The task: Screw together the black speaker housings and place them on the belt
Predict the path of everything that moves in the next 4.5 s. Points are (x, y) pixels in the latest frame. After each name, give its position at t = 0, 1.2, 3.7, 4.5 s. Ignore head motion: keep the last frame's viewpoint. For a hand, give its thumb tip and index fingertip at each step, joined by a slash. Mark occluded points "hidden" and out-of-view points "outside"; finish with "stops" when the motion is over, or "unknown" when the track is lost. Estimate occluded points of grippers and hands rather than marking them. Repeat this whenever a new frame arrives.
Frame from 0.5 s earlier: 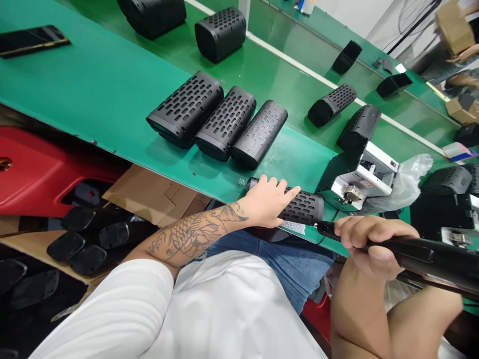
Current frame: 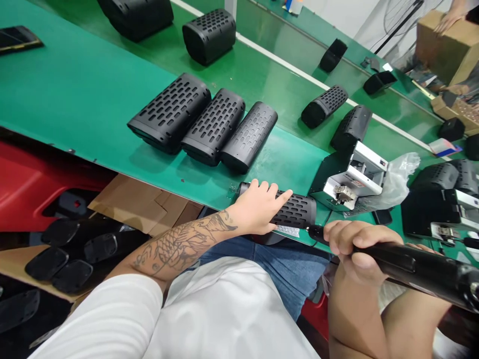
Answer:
black electric screwdriver: (400, 263) (423, 200) (350, 273) (334, 247)
black perforated speaker housing: (280, 206) (276, 207) (275, 212) (269, 209)
left hand: (274, 224)/(289, 190) (249, 219)/(252, 178) (254, 226)/(261, 195) (249, 221)/(254, 188)
right hand: (354, 259)/(355, 248) (423, 184)/(408, 192) (355, 291)/(333, 254) (294, 252)/(306, 242)

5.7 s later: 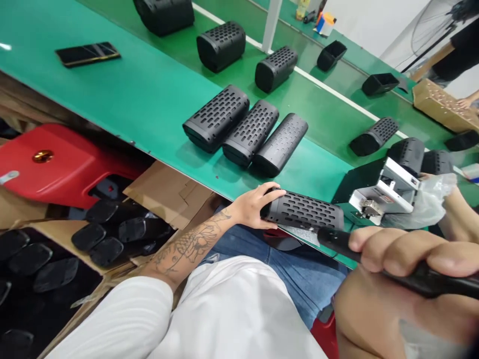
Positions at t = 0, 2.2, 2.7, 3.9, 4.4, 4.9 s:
black electric screwdriver: (408, 265) (402, 255) outside hidden hidden (468, 289)
black perforated speaker housing: (303, 214) hidden (364, 117) stops
black perforated speaker housing: (281, 145) (281, 145) (290, 139) (309, 220) (305, 236) (309, 212)
right hand: (472, 301)/(413, 256) (446, 234)/(410, 200) outside unknown

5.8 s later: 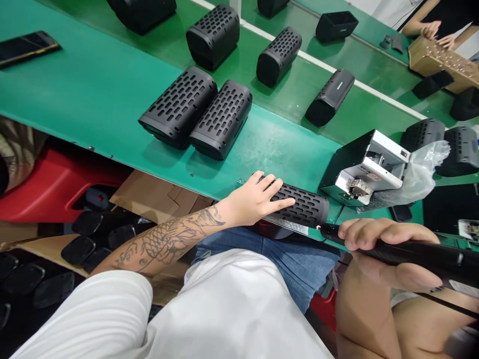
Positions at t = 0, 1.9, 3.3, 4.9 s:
black electric screwdriver: (408, 254) (411, 266) (404, 233) hidden
black perforated speaker housing: (292, 203) (286, 203) (284, 205) (283, 211)
left hand: (268, 205)/(294, 200) (264, 218)/(266, 176) (267, 222)/(266, 179) (304, 240)/(297, 237)
right hand: (432, 285)/(381, 245) (473, 338)/(429, 259) (457, 259)/(380, 217) unknown

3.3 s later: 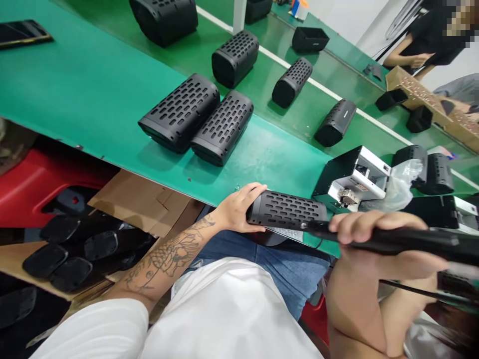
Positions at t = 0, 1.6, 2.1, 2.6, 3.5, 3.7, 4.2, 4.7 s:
black electric screwdriver: (397, 240) hidden hidden (359, 275) (313, 260) (314, 263) (460, 214) (427, 204)
black perforated speaker housing: (287, 212) (290, 215) (289, 216) (288, 217) (280, 214) (279, 213) (281, 224) (282, 206)
left hand: (265, 228)/(266, 186) (307, 247)/(299, 244) (288, 239)/(287, 236) (261, 230)/(268, 195) (261, 230)/(268, 194) (262, 230)/(265, 196) (272, 270)/(285, 267) (286, 230)/(300, 195)

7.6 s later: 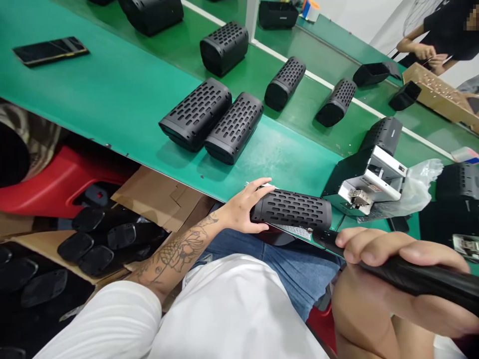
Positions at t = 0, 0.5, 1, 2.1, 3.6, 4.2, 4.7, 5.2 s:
black electric screwdriver: hidden (380, 256) (392, 255) (369, 263) hidden (335, 205) hidden hidden
black perforated speaker housing: (292, 210) (292, 211) (291, 210) (291, 210) (285, 140) (287, 99) (287, 81) (287, 81)
black perforated speaker housing: (224, 48) (224, 48) (224, 48) (224, 48) (224, 48) (224, 48) (249, 35) (262, 13)
left hand: (266, 226)/(274, 188) (265, 223)/(274, 193) (266, 221)/(274, 192) (267, 226)/(270, 183) (252, 155)/(237, 127) unknown

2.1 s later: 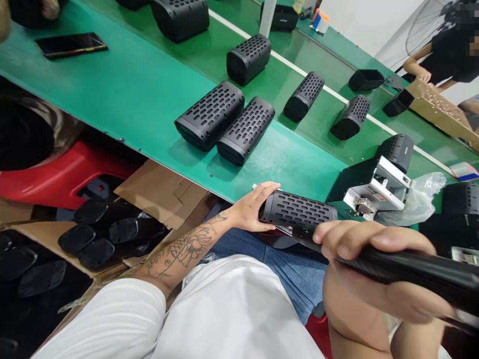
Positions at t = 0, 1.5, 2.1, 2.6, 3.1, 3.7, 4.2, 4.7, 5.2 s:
black electric screwdriver: (389, 264) hidden (341, 211) hidden hidden (471, 221) (458, 217) (464, 278) (445, 268)
black perforated speaker housing: (298, 213) (301, 145) (301, 106) (300, 88) stops
black perforated speaker housing: (249, 58) (249, 58) (249, 58) (268, 37) (285, 18) (308, 208) (301, 210) stops
left hand: (273, 228)/(280, 185) (271, 157)/(253, 130) unknown

